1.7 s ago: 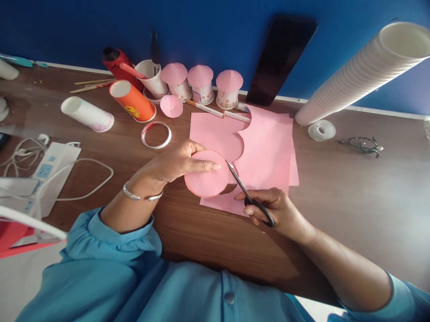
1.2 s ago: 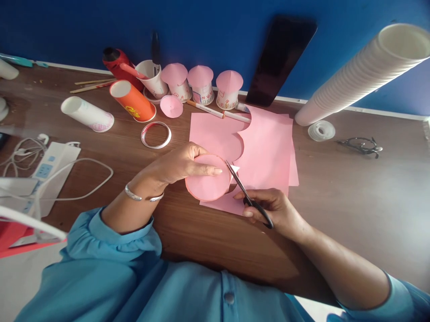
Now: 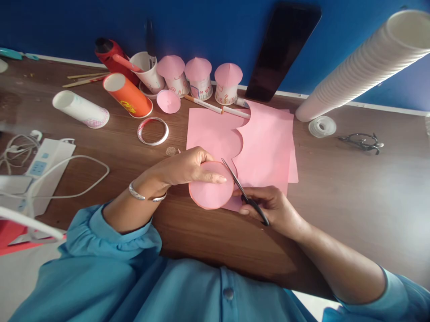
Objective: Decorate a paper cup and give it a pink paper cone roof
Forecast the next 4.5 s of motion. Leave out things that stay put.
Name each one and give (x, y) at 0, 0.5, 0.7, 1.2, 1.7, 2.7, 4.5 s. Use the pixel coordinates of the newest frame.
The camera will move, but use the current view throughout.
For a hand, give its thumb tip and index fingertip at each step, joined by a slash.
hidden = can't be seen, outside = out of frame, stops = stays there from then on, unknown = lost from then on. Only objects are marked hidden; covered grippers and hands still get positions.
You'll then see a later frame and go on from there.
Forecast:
black-handled scissors: (245, 194) (244, 194) (244, 194) (244, 194) (245, 194) (246, 194) (252, 187)
pink paper circle: (211, 185) (211, 186) (211, 186) (211, 185) (210, 184) (207, 178) (212, 157)
left hand: (227, 182)/(204, 181) (227, 183)/(215, 186) (228, 183)/(215, 186) (227, 182)/(209, 183) (227, 179)/(212, 183) (220, 175)/(213, 177) (219, 152)/(211, 156)
right hand: (234, 211)/(227, 198) (235, 210)/(228, 199) (234, 211)/(228, 199) (235, 212)/(227, 200) (235, 212)/(227, 200) (237, 211)/(229, 201) (243, 200)/(236, 192)

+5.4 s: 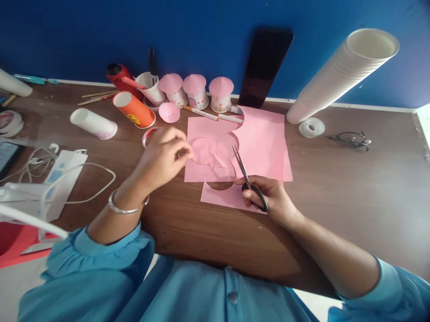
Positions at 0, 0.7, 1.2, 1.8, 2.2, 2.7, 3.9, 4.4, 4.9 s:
black-handled scissors: (248, 182) (247, 183) (251, 182) (226, 202) (220, 210) (260, 174) (239, 177) stops
pink paper circle: (204, 150) (204, 150) (204, 150) (202, 148) (201, 142) (211, 132) (216, 147) stops
small pink paper scrap: (219, 160) (201, 162) (174, 185) stops
left hand: (190, 152)/(189, 155) (192, 161)/(191, 165) (174, 172)/(178, 172) (197, 159)/(198, 134) (197, 144)/(193, 142) (216, 137)/(211, 135) (218, 147)/(212, 152) (217, 148)/(205, 154) (218, 149)/(207, 153)
right hand: (240, 191)/(234, 185) (239, 192)/(234, 186) (238, 190)/(253, 182) (241, 207)/(231, 204) (239, 208)/(224, 204) (251, 186)/(249, 170) (234, 190)/(229, 177) (237, 191)/(230, 178) (238, 192)/(232, 179)

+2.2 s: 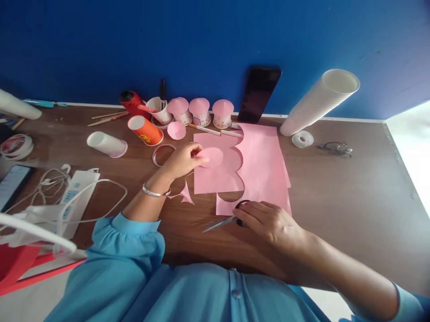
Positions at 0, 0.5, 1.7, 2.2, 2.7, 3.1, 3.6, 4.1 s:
black-handled scissors: (232, 218) (265, 183) (246, 187) stops
pink paper circle: (210, 157) (222, 151) (227, 163) stops
pink paper sheet with round cutouts: (261, 170) (260, 166) (260, 166) (260, 166) (267, 166) (271, 171) stops
left hand: (206, 159)/(202, 157) (226, 155)/(220, 152) (228, 164)/(222, 167) (227, 164)/(216, 169) (228, 165)/(218, 169) stops
right hand: (250, 216)/(235, 212) (259, 195)/(254, 180) (244, 200)/(237, 187) (246, 200)/(239, 189) stops

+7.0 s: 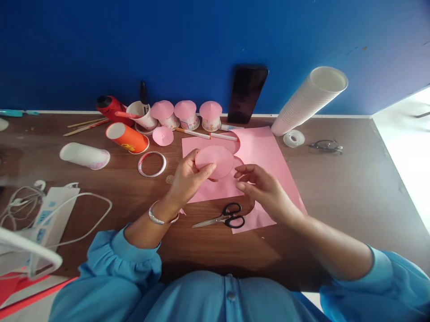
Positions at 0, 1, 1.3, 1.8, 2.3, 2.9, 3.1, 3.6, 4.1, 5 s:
pink paper circle: (215, 162) (225, 178) (220, 180) (222, 181) (222, 180) (222, 178) (221, 176) (222, 174) (218, 176) (215, 173)
pink paper sheet with round cutouts: (267, 174) (267, 174) (267, 174) (267, 174) (267, 174) (267, 174) (267, 174) (267, 174) (267, 174) (277, 173)
left hand: (218, 164)/(213, 159) (209, 161)/(213, 148) (223, 171)/(219, 175) (226, 180)/(218, 183) (224, 178)/(221, 179) (223, 173)/(217, 176) (219, 168)/(214, 170) (220, 176)/(213, 172) (219, 175)/(217, 171) (218, 174)/(219, 175)
right hand: (235, 183)/(236, 174) (231, 177)/(234, 181) (226, 182)/(229, 173) (226, 181)/(226, 179) (229, 175)/(225, 173) (227, 178)/(226, 172) (227, 179)/(228, 170) (231, 175)/(233, 160) (228, 177)/(230, 166) (261, 179)/(259, 177)

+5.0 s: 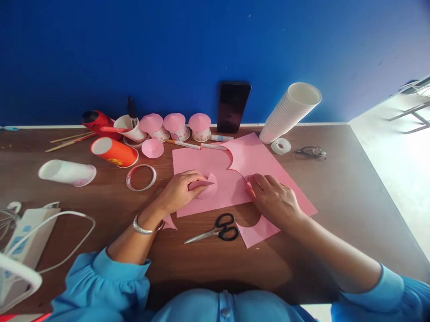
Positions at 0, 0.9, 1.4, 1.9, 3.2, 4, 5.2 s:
pink paper circle: (206, 185) (204, 187) (207, 194) (207, 190) (198, 185) (202, 188) (203, 197)
pink paper sheet with round cutouts: (267, 182) (259, 183) (224, 182) (219, 186) stops
white glue tube: (222, 138) (222, 138) (222, 138) (222, 138) (240, 148) (235, 155) (245, 168)
left hand: (209, 186)/(210, 186) (204, 189)/(204, 189) (210, 189)/(213, 188) (212, 189)/(215, 187) (205, 176)/(205, 171) (205, 204)/(206, 176) (199, 188)/(207, 185)
right hand: (251, 188)/(250, 186) (266, 201)/(262, 206) (232, 208)/(229, 209) (229, 137)/(222, 133) (243, 144)/(237, 148) (238, 148)/(232, 152) (236, 174)/(237, 165)

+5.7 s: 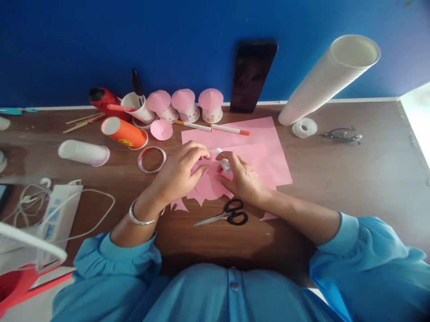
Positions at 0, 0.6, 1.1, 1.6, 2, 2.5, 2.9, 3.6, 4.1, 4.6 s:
pink paper circle: (212, 178) (226, 164) (229, 160) (225, 163) (227, 169) stops
white glue tube: (224, 161) (256, 150) (254, 153) (266, 149) (246, 163) (237, 167) (234, 164) (238, 162) (239, 161) (241, 161)
left hand: (205, 163)/(210, 159) (229, 166)/(220, 137) (221, 161)/(228, 162) (222, 167)/(228, 161) (221, 170)/(230, 160) (223, 170)/(230, 160) stops
right hand: (219, 177)/(217, 160) (240, 163)/(249, 150) (243, 162)/(247, 150) (255, 153)/(254, 146) (238, 166)/(238, 162) (232, 167)/(231, 167) (231, 166)/(230, 165) (233, 164)/(233, 163) (234, 164)/(235, 163) (238, 163)/(238, 162)

